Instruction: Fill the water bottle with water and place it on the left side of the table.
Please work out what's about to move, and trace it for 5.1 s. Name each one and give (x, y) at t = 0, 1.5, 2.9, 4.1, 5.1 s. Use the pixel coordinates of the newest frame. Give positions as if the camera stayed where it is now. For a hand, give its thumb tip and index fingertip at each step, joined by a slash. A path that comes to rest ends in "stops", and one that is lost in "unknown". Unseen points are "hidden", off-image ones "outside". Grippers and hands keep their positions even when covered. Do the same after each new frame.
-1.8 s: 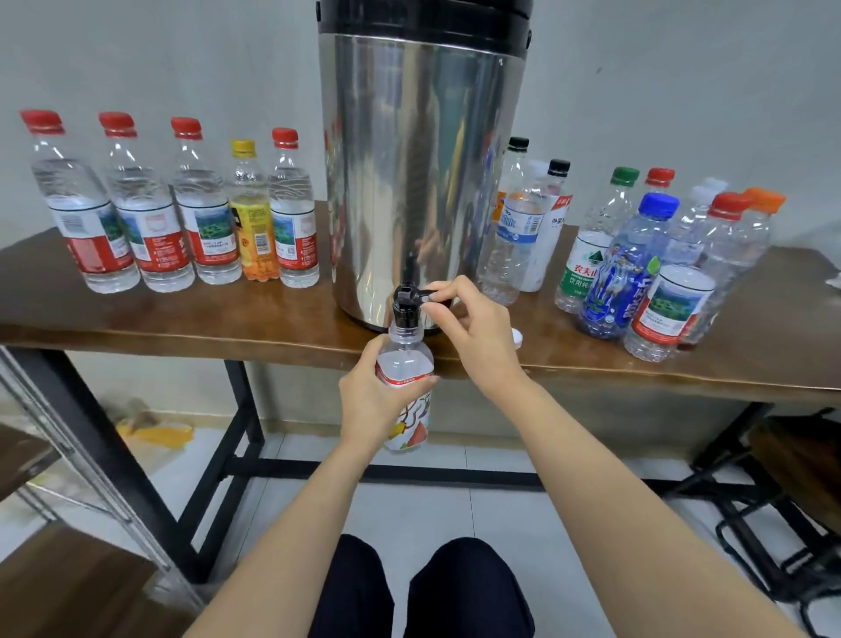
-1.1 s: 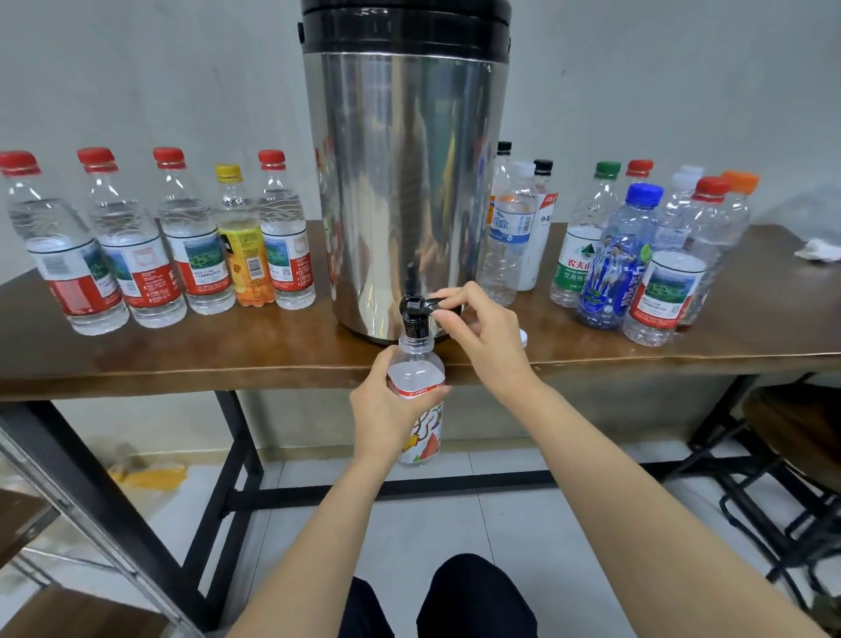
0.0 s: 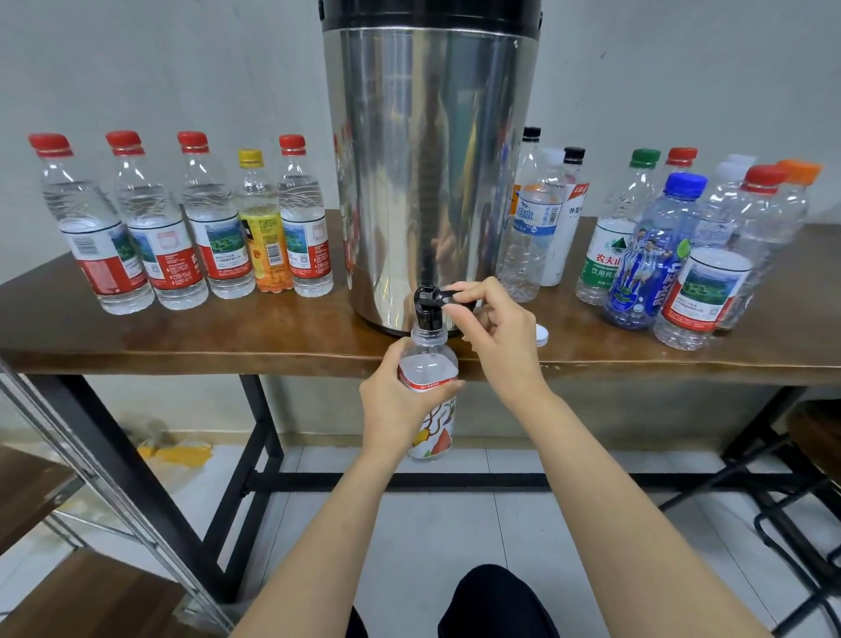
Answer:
clear bottle with fruit-pattern label: (428, 396) (429, 396) (428, 398) (403, 425) (329, 426)
wide white bottle cap: (540, 335) (540, 335) hidden (516, 325) (319, 337)
black dispenser tap lever: (444, 297) (443, 297) (422, 276) stops
left hand: (460, 376)/(420, 338) (461, 377)/(421, 338) (461, 379)/(419, 339) (440, 414)/(399, 369) (377, 413)/(325, 348)
right hand: (446, 303)/(458, 302) (449, 300)/(458, 303) (408, 258)/(410, 263) (510, 331)/(501, 311) (334, 343)/(300, 321)

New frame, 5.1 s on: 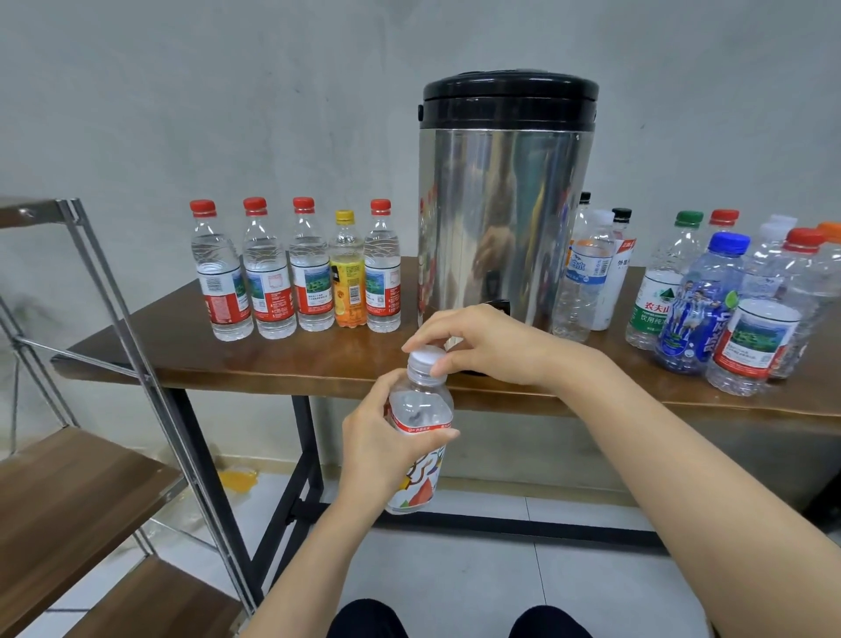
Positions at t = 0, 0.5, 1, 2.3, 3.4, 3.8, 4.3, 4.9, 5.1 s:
clear bottle with fruit-pattern label: (417, 439) (408, 440) (391, 440) (370, 424) (249, 308) (240, 302) (234, 293) stops
wide white bottle cap: (426, 360) (414, 364) (394, 366) (361, 346) (237, 254) (227, 248) (222, 242) stops
left hand: (457, 431)/(415, 374) (445, 432)/(404, 375) (430, 432)/(392, 380) (402, 404)/(363, 360) (296, 316)/(204, 297) (276, 315)/(199, 307) (270, 307)/(201, 303) (286, 323)/(229, 321) (302, 351)/(283, 339)
right hand: (428, 368)/(401, 349) (412, 365)/(393, 326) (383, 374)/(380, 351) (364, 331)/(359, 301) (342, 341)/(352, 345) (343, 343)/(352, 348) (343, 344)/(352, 350) (339, 347)/(343, 349) (352, 364)/(348, 359)

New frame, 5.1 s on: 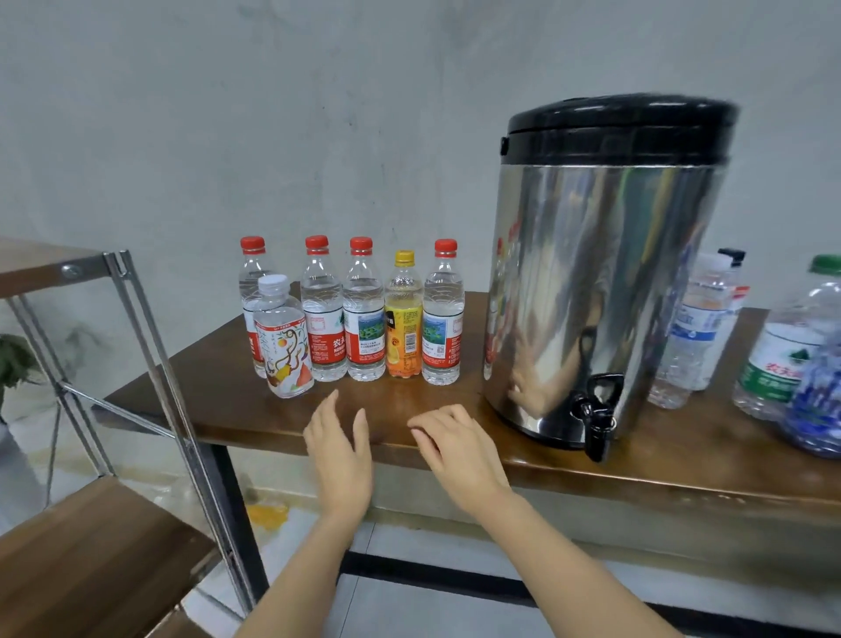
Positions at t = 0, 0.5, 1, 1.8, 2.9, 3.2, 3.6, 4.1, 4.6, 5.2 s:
clear bottle with light blue label: (690, 334) (690, 334) (690, 334) (690, 334) (785, 404) (715, 484) (623, 533) (599, 548) (600, 562) (575, 585)
small translucent white bottle cap: (714, 262) (714, 262) (714, 262) hidden (825, 314) (757, 374) (701, 448) (666, 465) (671, 479) (669, 452)
left hand: (357, 411)/(335, 394) (564, 507)/(590, 503) (758, 439)/(736, 417) (742, 426)/(717, 402) outside/(723, 351) (793, 507)/(721, 420) (696, 571)/(647, 477) (673, 589)/(618, 491) (672, 602)/(622, 505) (643, 610)/(588, 535)
right hand: (415, 430)/(408, 422) (647, 502)/(624, 488) (823, 433)/(807, 414) (710, 287)/(732, 228) (784, 381)/(824, 298) (751, 450)/(759, 362) (678, 460)/(692, 447) (663, 497)/(637, 437) (647, 483)/(650, 455) (661, 458)/(655, 439)

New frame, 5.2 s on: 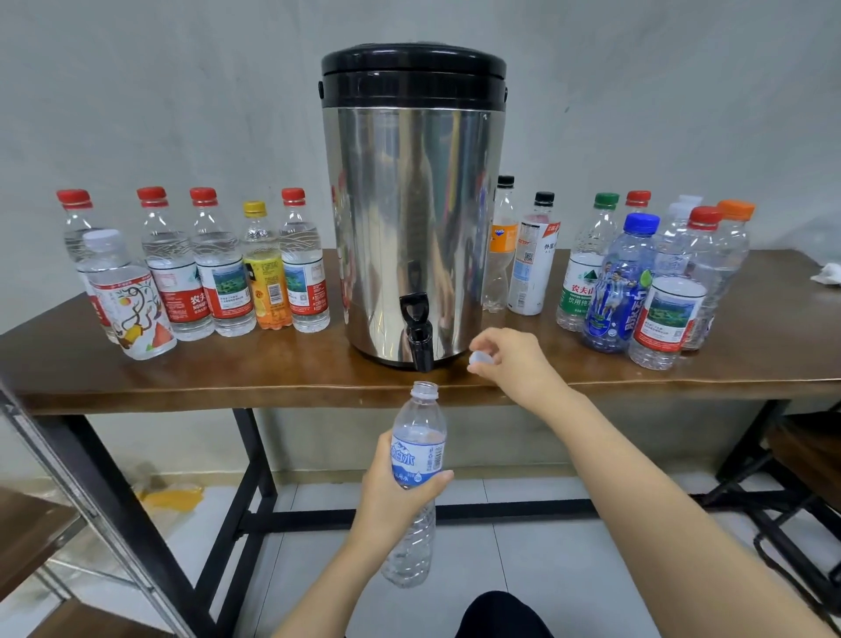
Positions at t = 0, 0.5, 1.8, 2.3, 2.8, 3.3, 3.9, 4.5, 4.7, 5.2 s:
clear bottle with light blue label: (415, 476) (415, 464) (420, 437) stops
black dispenser tap lever: (414, 308) (414, 308) (416, 311) (431, 333) stops
left hand: (451, 477)/(418, 432) (448, 451)/(415, 421) (448, 427)/(410, 383) (445, 427)/(407, 382) (445, 426)/(405, 383) (442, 428)/(402, 383) stops
right hand: (473, 364)/(471, 350) (467, 374)/(473, 355) (425, 315)/(413, 303) (415, 351)/(439, 349) (446, 331)/(444, 331) stops

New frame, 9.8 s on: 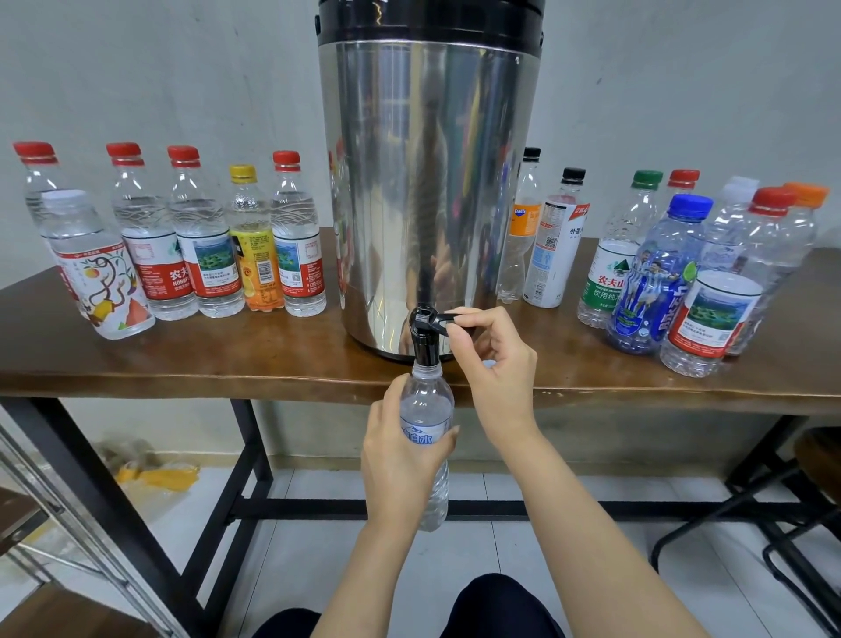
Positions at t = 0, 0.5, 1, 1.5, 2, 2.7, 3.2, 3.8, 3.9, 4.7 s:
clear bottle with light blue label: (427, 442) (427, 442) (425, 441) (424, 442) (419, 464) (336, 467) (296, 479) (256, 463) (233, 454) (150, 266)
small translucent white bottle cap: (489, 364) (489, 364) (489, 364) (489, 364) (491, 380) (326, 378) (264, 393) (198, 369) (185, 347) (95, 168)
black dispenser tap lever: (443, 321) (448, 327) (420, 292) stops
left hand: (458, 429)/(408, 373) (458, 430)/(411, 373) (457, 431)/(413, 374) (456, 435)/(414, 375) (452, 459)/(410, 396) (381, 465)/(336, 386) (347, 472)/(298, 393) (303, 449)/(248, 379) (278, 434)/(219, 366) (181, 246)/(95, 201)
right hand: (453, 325)/(455, 324) (457, 335)/(449, 324) (404, 278)/(415, 288) (493, 320)/(491, 328) (482, 385)/(477, 367) (363, 379)/(332, 348) (291, 394)/(307, 365) (249, 360)/(252, 313) (236, 331)/(246, 292) (274, 327)/(290, 325)

